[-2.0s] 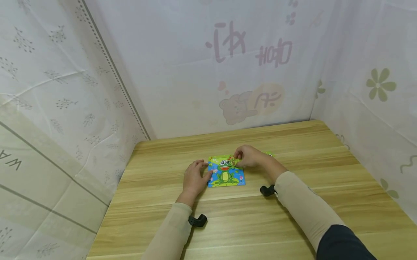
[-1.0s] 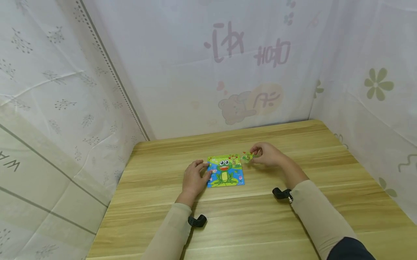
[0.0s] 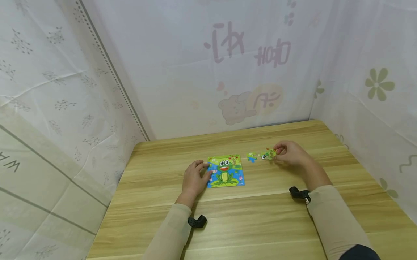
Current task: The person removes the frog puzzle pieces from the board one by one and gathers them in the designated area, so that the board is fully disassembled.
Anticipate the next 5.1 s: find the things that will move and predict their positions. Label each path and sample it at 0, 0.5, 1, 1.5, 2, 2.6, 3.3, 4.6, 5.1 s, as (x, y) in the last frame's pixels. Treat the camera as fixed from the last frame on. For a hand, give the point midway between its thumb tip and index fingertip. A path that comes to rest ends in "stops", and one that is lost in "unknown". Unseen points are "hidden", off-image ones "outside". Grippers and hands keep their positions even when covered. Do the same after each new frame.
green puzzle piece with cattails: (270, 154) (279, 155) stops
right hand: (270, 155) (279, 156) (282, 158) (282, 158) (282, 158) (281, 155) (259, 157) (223, 165) (217, 169)

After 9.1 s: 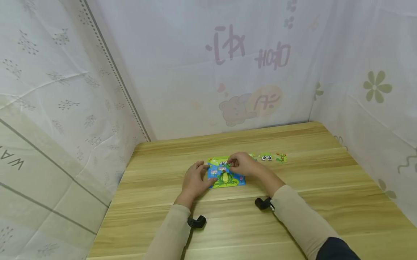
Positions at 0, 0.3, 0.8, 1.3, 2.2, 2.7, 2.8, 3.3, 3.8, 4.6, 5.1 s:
blue puzzle piece with pink lotus: (223, 170) (227, 168) (237, 167) (243, 166) (254, 166) (253, 169) (253, 169) (253, 169) (253, 169) (252, 169) hidden
right hand: (225, 168) (229, 168) (238, 168) (245, 166) (255, 168) (255, 169) (255, 169) (255, 169) (255, 169) (247, 166) (236, 166)

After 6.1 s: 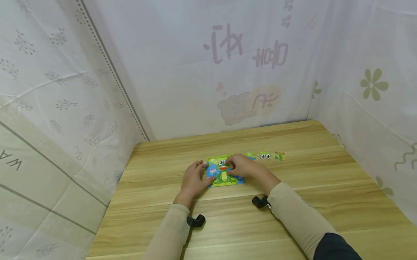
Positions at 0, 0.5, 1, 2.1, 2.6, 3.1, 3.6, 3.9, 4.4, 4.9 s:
puzzle piece with frog's mouth: (223, 170) (224, 170) (224, 170) (226, 168) (229, 169) (234, 168) (240, 166) (245, 165) (255, 164) (263, 165)
right hand: (221, 170) (222, 170) (223, 167) (227, 166) (229, 166) (233, 165) (240, 164) (245, 164) (255, 162) (263, 163)

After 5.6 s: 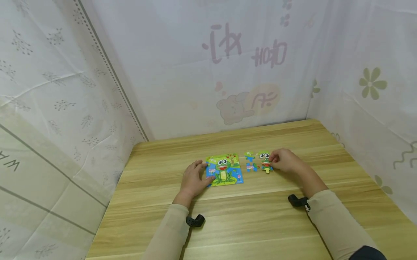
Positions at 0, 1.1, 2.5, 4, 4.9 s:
right hand: (267, 165) (266, 165) (258, 163) (228, 169) (228, 168)

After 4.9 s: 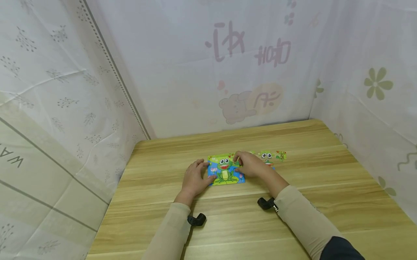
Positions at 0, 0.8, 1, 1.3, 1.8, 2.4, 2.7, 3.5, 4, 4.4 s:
left hand: (208, 171) (210, 171) (215, 173) (222, 176) (228, 180) (229, 180) (229, 179) (230, 179) (228, 179) (226, 178)
right hand: (230, 168) (231, 165) (231, 165) (231, 165) (230, 165) (231, 163) (231, 163) (232, 162) (234, 161) (238, 160)

